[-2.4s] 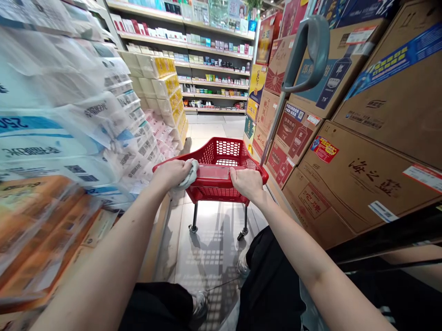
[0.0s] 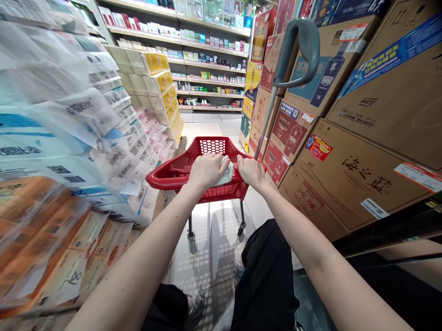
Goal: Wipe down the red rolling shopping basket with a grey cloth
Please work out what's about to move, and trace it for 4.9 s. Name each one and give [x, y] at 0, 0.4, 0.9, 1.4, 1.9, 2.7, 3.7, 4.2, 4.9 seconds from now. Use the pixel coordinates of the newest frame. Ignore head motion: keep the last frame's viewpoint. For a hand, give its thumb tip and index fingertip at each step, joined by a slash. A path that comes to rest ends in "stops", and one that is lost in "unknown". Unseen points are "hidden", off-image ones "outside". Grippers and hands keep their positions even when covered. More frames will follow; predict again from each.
grey cloth: [226, 173] [220, 172] [221, 171] [203, 174] [203, 175] [226, 177] [186, 184] [164, 179] [185, 179]
left hand: [228, 160]/[222, 165] [225, 160]/[217, 167] [225, 158]/[216, 164] [206, 161]/[199, 169] [217, 157]/[212, 167] [244, 167]/[233, 174] [189, 180]/[187, 168] [170, 169]/[166, 169] [190, 164]/[182, 174]
right hand: [239, 156]/[241, 168] [238, 157]/[240, 171] [237, 158]/[241, 171] [237, 159]/[241, 171] [236, 160]/[240, 172] [244, 161]/[249, 174] [245, 159]/[247, 174] [245, 158]/[247, 171] [229, 156]/[237, 168]

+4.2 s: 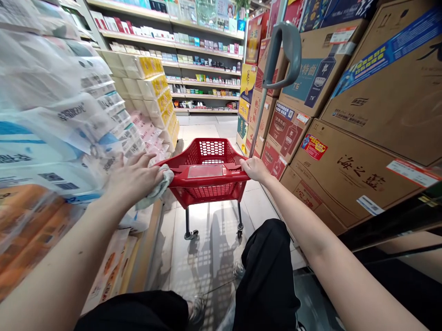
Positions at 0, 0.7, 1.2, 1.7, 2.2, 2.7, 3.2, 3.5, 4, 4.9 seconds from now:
red rolling shopping basket: [209, 171] [211, 171] [210, 172] [210, 173] [208, 173] [208, 173] [206, 171] [204, 172] [200, 174] [200, 177]
grey cloth: [160, 183] [182, 182] [192, 185] [191, 189] [199, 191] [184, 195] [211, 188] [212, 189] [194, 183] [190, 190]
left hand: [166, 173]/[162, 173] [187, 167]/[178, 177] [194, 180]/[189, 180] [200, 172]/[192, 184] [204, 189]/[201, 184] [190, 196]/[188, 189] [215, 179]/[204, 186] [217, 195]/[216, 180] [192, 179]/[201, 175] [188, 185]/[193, 179]
right hand: [242, 160]/[244, 172] [226, 158]/[234, 169] [228, 155]/[233, 167] [234, 156]/[237, 167] [236, 155]/[241, 167] [237, 154]/[241, 165] [227, 153]/[235, 158] [234, 153]/[236, 157] [236, 153]/[238, 158] [241, 155]/[241, 160]

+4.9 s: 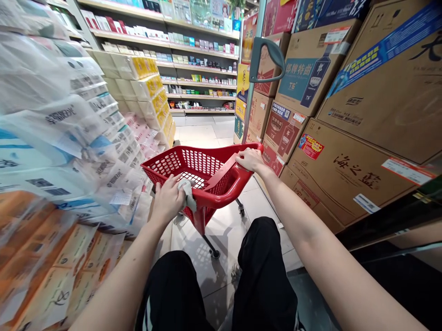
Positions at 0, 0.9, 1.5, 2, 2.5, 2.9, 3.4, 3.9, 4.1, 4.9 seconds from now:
red rolling shopping basket: [197, 179] [193, 181] [191, 181] [193, 182] [195, 176] [194, 171] [194, 177] [192, 181] stops
grey cloth: [186, 193] [221, 196] [214, 174] [229, 178] [232, 163] [237, 154] [232, 165] [229, 177] [227, 173] [224, 182]
left hand: [184, 188]/[190, 181] [222, 195]/[229, 187] [212, 166]/[210, 167] [230, 176]/[230, 177] [235, 159]/[229, 158] [239, 151]/[234, 147] [233, 166]/[235, 161] [231, 176]/[228, 168] [229, 170]/[226, 172] [227, 178]/[218, 189]
right hand: [238, 156]/[238, 161] [236, 157]/[237, 153] [238, 158]/[237, 154] [240, 158]/[239, 151] stops

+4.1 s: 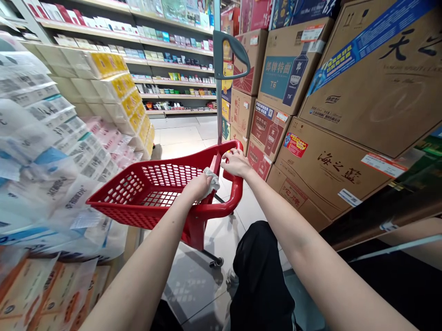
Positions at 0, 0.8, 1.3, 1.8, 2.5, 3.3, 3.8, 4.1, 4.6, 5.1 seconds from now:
grey cloth: [211, 181] [208, 191] [209, 192] [182, 182] [185, 203] [193, 201] [190, 195] [194, 191] [200, 195] [175, 199]
left hand: [212, 177]/[210, 180] [211, 188]/[201, 200] [214, 193]/[209, 198] [176, 178]/[175, 174] [183, 207]/[189, 198] [188, 203]/[199, 197] [186, 195]/[190, 200] [190, 191]/[196, 192] [199, 206]/[198, 187] [175, 204]/[175, 196]

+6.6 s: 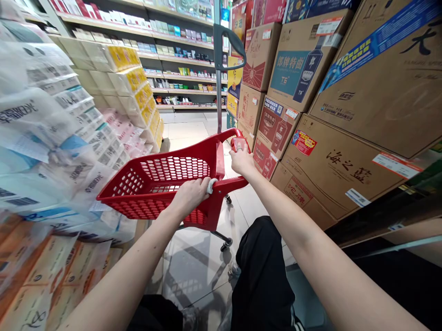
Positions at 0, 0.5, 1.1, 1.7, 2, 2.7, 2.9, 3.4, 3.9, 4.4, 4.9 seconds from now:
red rolling shopping basket: [179, 185] [183, 186] [184, 185] [186, 186] [185, 186] [187, 186] [189, 186] [188, 185] [190, 184] [192, 185] [193, 185]
grey cloth: [211, 186] [212, 186] [185, 190] [208, 186] [184, 193] [214, 189] [200, 192] [210, 193] [181, 199] [201, 194] [173, 203]
left hand: [207, 192]/[207, 185] [207, 192]/[207, 187] [186, 195]/[185, 193] [209, 191]/[210, 185] [190, 198]/[188, 189] [213, 194]/[215, 183] [200, 197]/[202, 187] [209, 197]/[213, 184] [180, 203]/[181, 191] [202, 199]/[202, 189] [179, 207]/[175, 197]
right hand: [235, 160]/[231, 154] [239, 159]/[233, 152] [239, 158]/[233, 152] [227, 163]/[227, 154] [224, 167]/[226, 166] [225, 170]/[229, 168] [225, 170]/[229, 168] [227, 171]/[230, 169] [230, 166]/[234, 167] [234, 168]/[235, 165] [237, 168]/[236, 164]

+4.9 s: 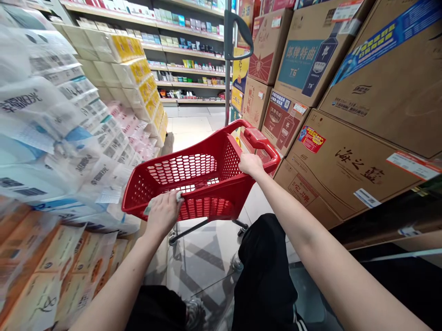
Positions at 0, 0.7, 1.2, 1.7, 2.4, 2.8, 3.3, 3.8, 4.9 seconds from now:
red rolling shopping basket: [198, 179] [197, 181] [195, 180] [191, 182] [189, 182] [186, 181] stops
grey cloth: [177, 197] [195, 195] [142, 212] [199, 193] [197, 204] [188, 205] [218, 195] [218, 207] hidden
left hand: [183, 202]/[180, 191] [199, 200]/[196, 186] [145, 211]/[146, 201] [202, 196]/[203, 183] [196, 200]/[188, 201] [188, 200]/[179, 204] [220, 194]/[216, 192] [223, 210]/[225, 199] unknown
right hand: [242, 163]/[241, 159] [240, 162]/[241, 160] [238, 163]/[239, 160] [237, 164]/[237, 161] [235, 164]/[235, 161] [231, 165]/[231, 162] [228, 165]/[229, 163] [229, 165]/[230, 162] [226, 167]/[226, 166]

